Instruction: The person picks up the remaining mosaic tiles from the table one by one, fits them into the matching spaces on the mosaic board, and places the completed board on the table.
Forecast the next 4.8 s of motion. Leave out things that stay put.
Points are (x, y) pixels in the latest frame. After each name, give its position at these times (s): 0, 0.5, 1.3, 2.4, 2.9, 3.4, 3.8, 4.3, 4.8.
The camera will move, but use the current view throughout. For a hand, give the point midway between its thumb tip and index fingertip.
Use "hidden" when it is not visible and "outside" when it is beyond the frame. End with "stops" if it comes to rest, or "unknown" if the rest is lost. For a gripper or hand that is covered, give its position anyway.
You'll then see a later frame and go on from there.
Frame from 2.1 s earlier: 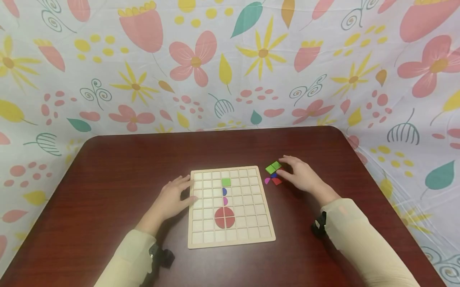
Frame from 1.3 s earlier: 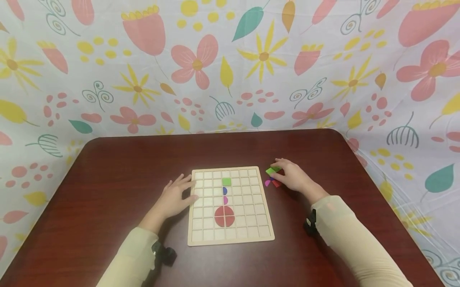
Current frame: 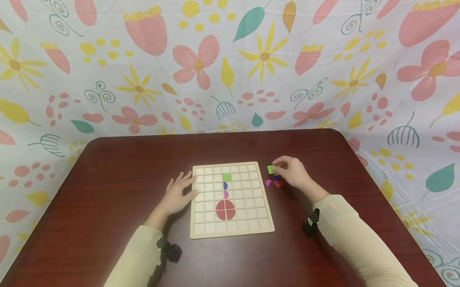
green square tile: (271, 170) (269, 169) (259, 171) (250, 170) (245, 171) (241, 174) (239, 175) stops
right hand: (280, 167) (278, 166) (268, 168) (258, 168) (254, 168) (251, 171) (248, 172) (246, 173) (245, 174)

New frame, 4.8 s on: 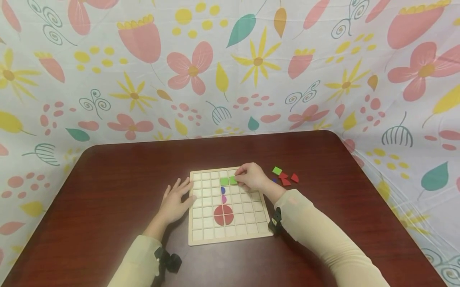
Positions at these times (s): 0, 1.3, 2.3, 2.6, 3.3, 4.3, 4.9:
right hand: (242, 177) (243, 177) (252, 173) (256, 173) (264, 171) (280, 165) (287, 165)

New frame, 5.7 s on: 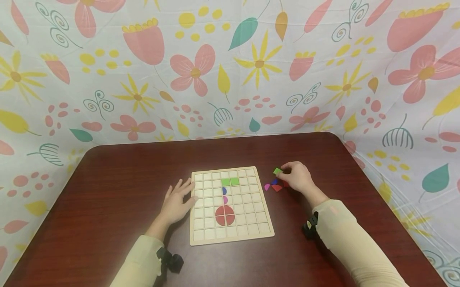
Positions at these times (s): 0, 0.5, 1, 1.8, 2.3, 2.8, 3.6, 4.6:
green square tile: (277, 172) (277, 172) (277, 172) (274, 169) (267, 167) (262, 170) (255, 173) (248, 177)
right hand: (287, 172) (286, 172) (286, 172) (283, 168) (277, 165) (272, 168) (264, 170) (256, 173)

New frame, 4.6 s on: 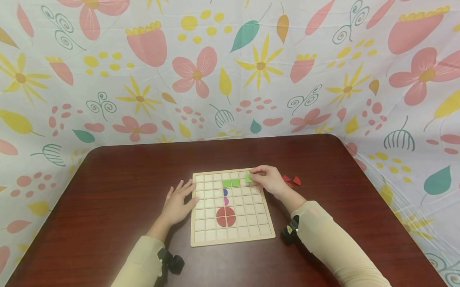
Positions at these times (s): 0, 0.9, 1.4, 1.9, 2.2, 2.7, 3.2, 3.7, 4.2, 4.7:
right hand: (257, 175) (253, 178) (253, 177) (252, 177) (253, 177) (253, 175) (257, 173) (264, 171) (271, 176) (273, 185)

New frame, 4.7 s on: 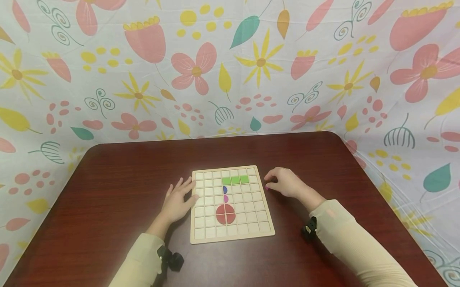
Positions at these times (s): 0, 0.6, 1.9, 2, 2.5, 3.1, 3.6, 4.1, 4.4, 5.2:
pink semicircle tile: (267, 186) (268, 185) (265, 183) (264, 183) (261, 184) (257, 185) (254, 185) (252, 184) (249, 184) (245, 187)
right hand: (273, 183) (273, 186) (269, 179) (269, 179) (266, 180) (263, 179) (260, 179) (258, 181) (256, 182) (251, 185)

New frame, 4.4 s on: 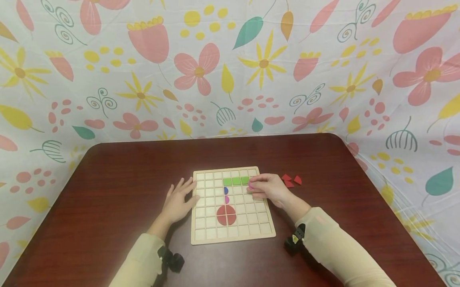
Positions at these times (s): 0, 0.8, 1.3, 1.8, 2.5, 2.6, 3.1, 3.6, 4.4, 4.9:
right hand: (257, 183) (252, 186) (252, 187) (251, 188) (252, 185) (254, 183) (263, 180) (275, 177) (286, 178) (284, 182)

